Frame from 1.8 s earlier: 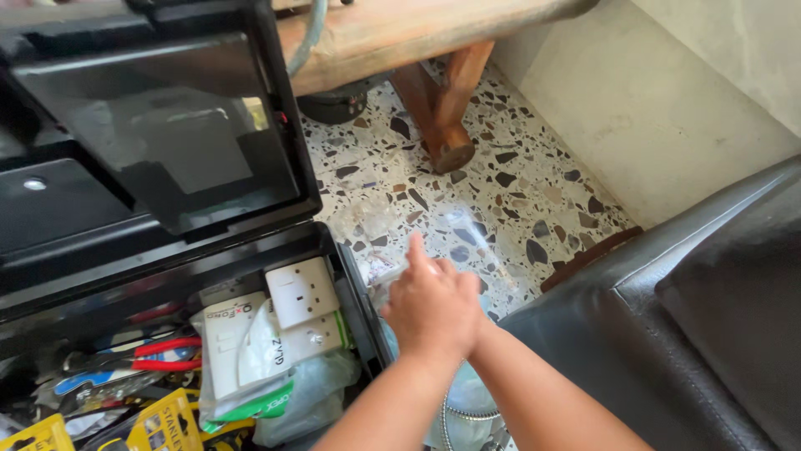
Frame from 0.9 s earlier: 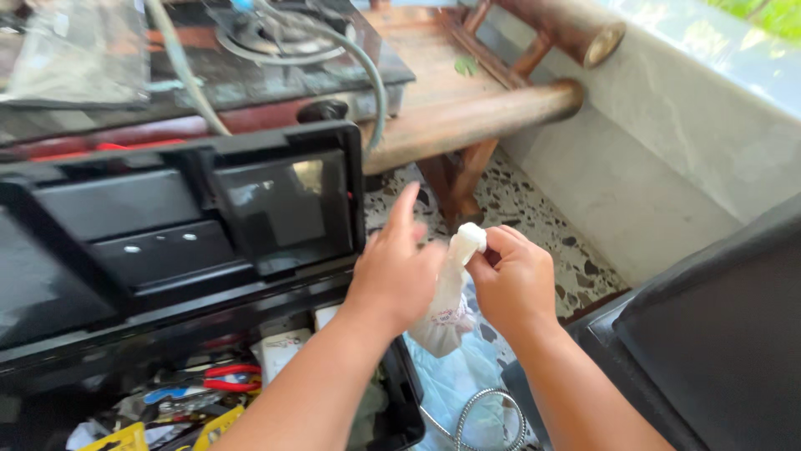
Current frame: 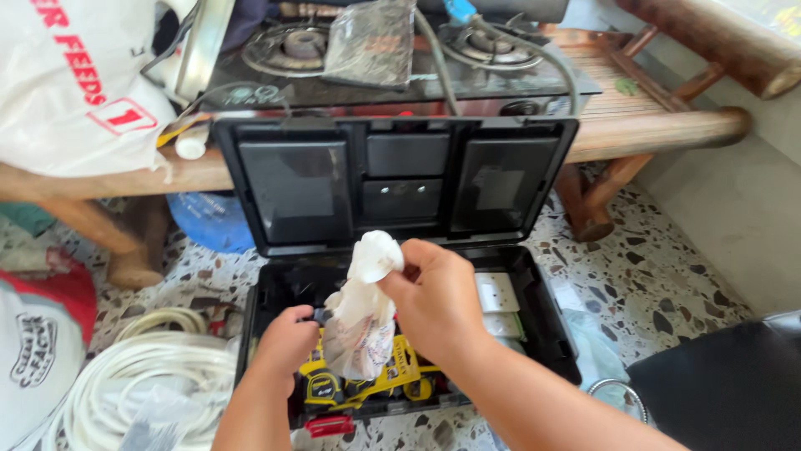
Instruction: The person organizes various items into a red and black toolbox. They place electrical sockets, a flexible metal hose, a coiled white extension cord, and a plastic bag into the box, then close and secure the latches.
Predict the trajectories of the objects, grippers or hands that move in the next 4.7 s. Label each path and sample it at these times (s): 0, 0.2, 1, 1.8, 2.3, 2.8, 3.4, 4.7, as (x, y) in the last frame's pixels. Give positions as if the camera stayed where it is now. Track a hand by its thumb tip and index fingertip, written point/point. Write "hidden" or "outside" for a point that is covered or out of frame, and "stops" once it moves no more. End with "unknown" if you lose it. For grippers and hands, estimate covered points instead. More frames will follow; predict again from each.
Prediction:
small knotted white plastic bag: (362, 313) (345, 328) (384, 264) (294, 282) (306, 274) (296, 314) (298, 359) (301, 353)
yellow and black tape measure on a card: (322, 378) (322, 378) (336, 357) (356, 364) (361, 367) (370, 349) hidden (356, 343)
left hand: (317, 329)/(315, 314) (300, 327)/(297, 311) (349, 346)/(316, 359) (354, 334)/(313, 350) (354, 353)/(320, 367) (399, 339)/(338, 365) (390, 339)/(344, 359) (516, 370)/(475, 309)
right hand: (380, 270)/(386, 274) (371, 278)/(374, 281) (402, 228)/(397, 227) (301, 245)/(306, 250) (306, 237)/(311, 242) (301, 285)/(299, 288) (295, 345)/(290, 350) (489, 320)/(477, 311)

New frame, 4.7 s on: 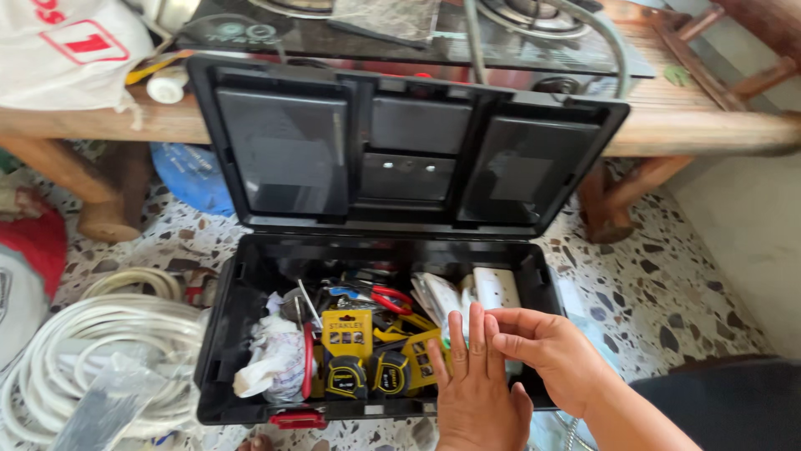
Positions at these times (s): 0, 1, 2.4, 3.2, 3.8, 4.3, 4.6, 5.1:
light green plastic bag: (586, 345) (586, 345) (586, 345) (647, 280) (587, 337) (564, 351) (540, 356) (497, 320)
left hand: (519, 392)/(481, 318) (586, 442)/(591, 400) (556, 356)/(539, 338) (647, 268)/(624, 259) (524, 304)/(462, 244) (490, 318)/(526, 305) (529, 334)/(479, 304) (479, 303)/(441, 287)
right hand: (496, 335)/(482, 320) (611, 356)/(597, 355) (566, 389)/(571, 399) (593, 342)/(651, 294) (642, 336)/(642, 295) (608, 357)/(571, 331) (583, 359)/(549, 350) (517, 334)/(508, 319)

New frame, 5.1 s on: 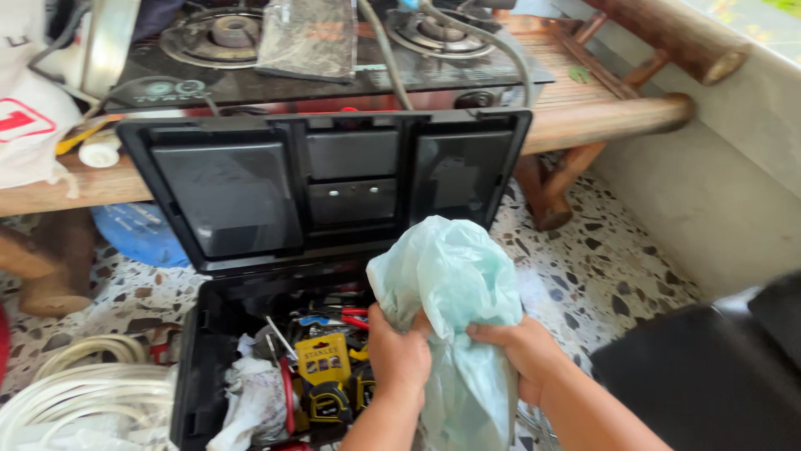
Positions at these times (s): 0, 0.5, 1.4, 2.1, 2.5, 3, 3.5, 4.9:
light green plastic bag: (453, 319) (335, 327) (294, 339) (303, 319) stops
coiled flexible metal hose: (582, 404) (582, 404) (582, 404) (582, 404) (582, 404) (582, 404) (562, 349) (382, 301)
left hand: (433, 306)/(398, 298) (312, 327)/(320, 345) (294, 363)/(298, 373) (549, 314)/(553, 307) (530, 394)/(507, 383) (500, 369)/(477, 356) (560, 381)/(526, 359) (348, 303)/(341, 287)
right hand: (473, 330)/(464, 316) (362, 315)/(358, 274) (342, 372)/(312, 335) (574, 333)/(565, 322) (562, 432)/(560, 415) (514, 407)/(531, 374) (514, 373)/(527, 376) (353, 326)/(364, 320)

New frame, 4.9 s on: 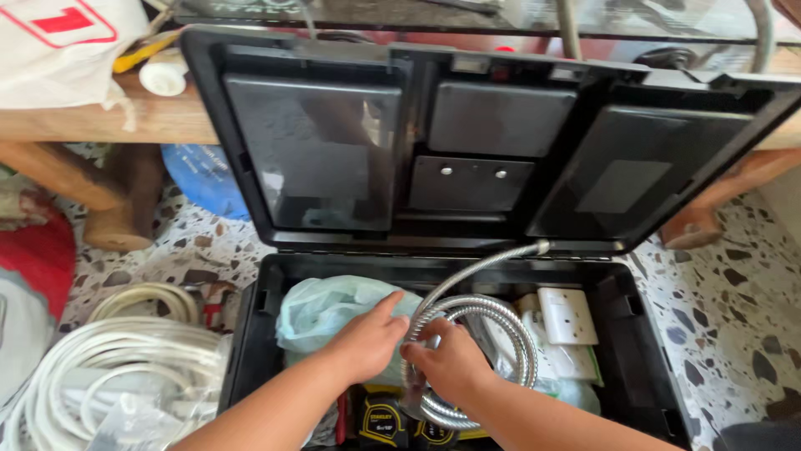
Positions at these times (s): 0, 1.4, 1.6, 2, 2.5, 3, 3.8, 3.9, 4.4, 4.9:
coiled flexible metal hose: (473, 357) (349, 397) (353, 406) (275, 417) stops
long clear packet of black cable ties: (131, 426) (131, 426) (131, 426) (136, 438) (140, 450) (70, 411) (293, 300) (352, 269) (394, 312) (390, 323)
left hand: (405, 319)/(397, 293) (313, 379)/(332, 344) (323, 362)/(340, 347) (255, 352)/(263, 287) outside/(124, 420) (35, 365)/(46, 341) (167, 270)/(180, 259) (205, 282)/(166, 239) (368, 365)/(386, 307) (359, 389)/(358, 321)
right hand: (408, 352)/(421, 341) (397, 366)/(392, 327) (398, 372)/(387, 334) (351, 382)/(355, 321) outside/(137, 414) outside/(149, 381) (364, 353)/(370, 337) (404, 329)/(405, 309) (471, 323)/(448, 287) (396, 356)/(423, 308)

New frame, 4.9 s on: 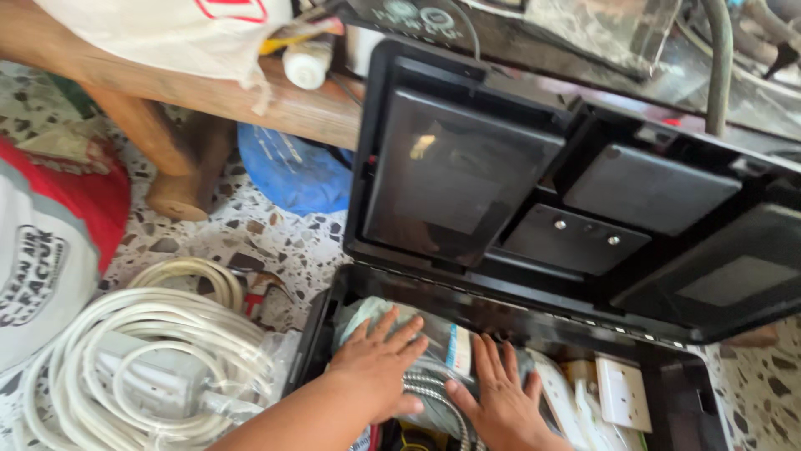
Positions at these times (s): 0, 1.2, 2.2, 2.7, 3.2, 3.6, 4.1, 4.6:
long clear packet of black cable ties: (448, 348) (354, 343) stops
clear packet of yellowish cable ties: hidden outside (316, 346) (499, 341) (494, 319) stops
coiled white extension cord with socket box: (150, 370) (150, 370) (150, 370) (150, 370) (150, 370) (150, 370) (162, 379) (74, 415)
left hand: (418, 411)/(423, 340) outside (164, 350)/(201, 314) (386, 389)/(379, 309) (237, 324)/(227, 290) (165, 387)/(61, 385) (165, 406)/(61, 400) (56, 414)/(125, 315)
right hand: (449, 383)/(480, 340) outside (248, 382)/(256, 346) (495, 363)/(498, 322) (307, 361)/(309, 311) (229, 361)/(261, 300) (214, 359)/(253, 305) (153, 442)/(189, 374)

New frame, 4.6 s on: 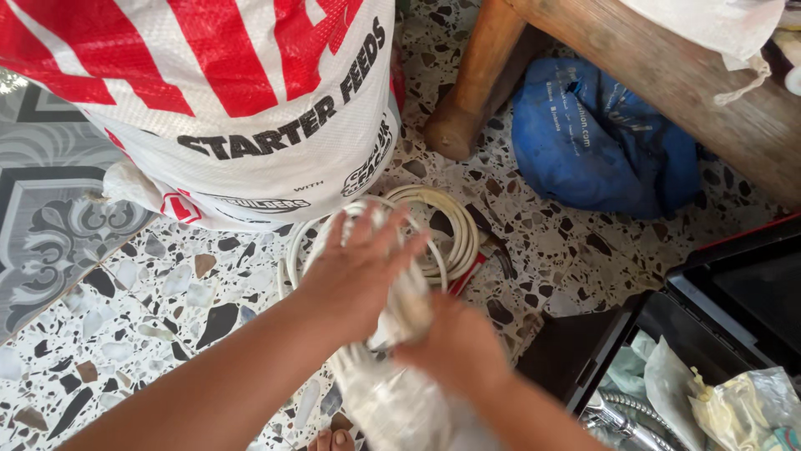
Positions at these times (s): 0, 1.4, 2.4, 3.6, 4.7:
coiled white extension cord with socket box: (376, 301) (337, 319) (419, 336) (339, 326) (346, 328)
claw hammer with red and blue handle: (473, 269) (473, 269) (473, 269) (473, 269) (488, 318)
left hand: (348, 286)/(428, 227) (307, 354)/(336, 341) (450, 288)/(364, 248) (334, 286)/(352, 301) (329, 263)/(361, 273)
right hand: (396, 352)/(427, 303) (359, 327)/(368, 339) (620, 377)/(621, 362) (388, 351)/(388, 343) (460, 336)/(469, 343)

